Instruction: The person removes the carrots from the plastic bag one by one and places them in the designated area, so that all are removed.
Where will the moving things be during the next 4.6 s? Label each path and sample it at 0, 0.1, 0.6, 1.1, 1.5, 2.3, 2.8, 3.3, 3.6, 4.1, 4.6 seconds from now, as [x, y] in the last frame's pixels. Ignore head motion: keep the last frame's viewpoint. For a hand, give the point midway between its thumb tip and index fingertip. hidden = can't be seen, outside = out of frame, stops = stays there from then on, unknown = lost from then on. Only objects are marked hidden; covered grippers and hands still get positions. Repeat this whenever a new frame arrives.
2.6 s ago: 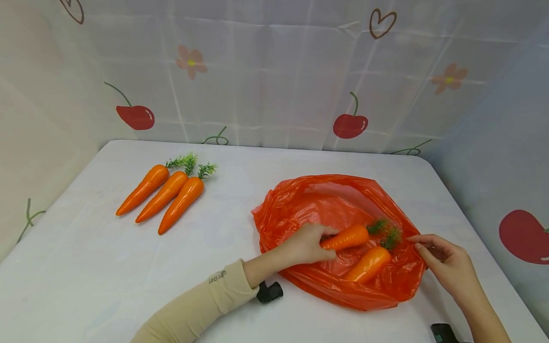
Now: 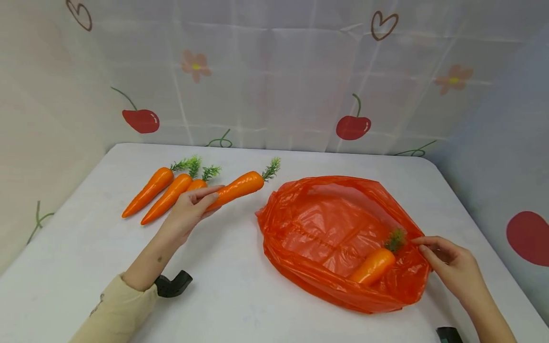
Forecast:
slender orange toy carrot: [238, 189] [231, 190] [211, 198] [207, 199] [209, 205] stops
left hand: [222, 191] [216, 194] [197, 202] [194, 206] [200, 215] [196, 216] [194, 218] [194, 220] [193, 220] [194, 218] [211, 210]

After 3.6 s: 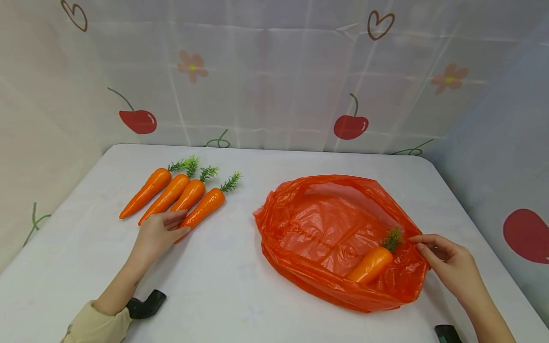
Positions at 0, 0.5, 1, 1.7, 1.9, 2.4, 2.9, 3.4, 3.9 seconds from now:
left hand: [191, 221] [192, 218] [209, 210] [291, 208] [313, 213] [368, 249] [373, 267] [374, 268] [369, 264]

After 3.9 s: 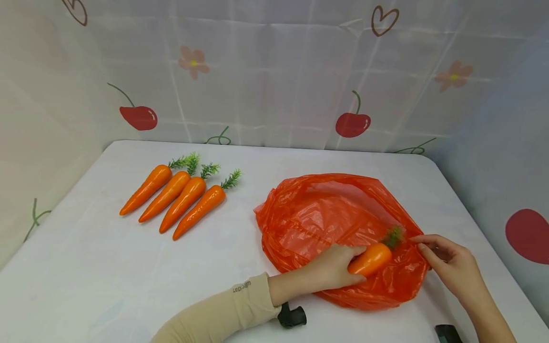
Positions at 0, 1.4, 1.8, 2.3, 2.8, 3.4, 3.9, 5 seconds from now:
thick orange toy carrot: [370, 260] [366, 257] [365, 254] [369, 247] [366, 219] [337, 200] [266, 187] [222, 211]
left hand: [369, 263] [364, 259] [362, 255] [365, 249] [360, 224] [331, 206] [265, 188] [220, 214]

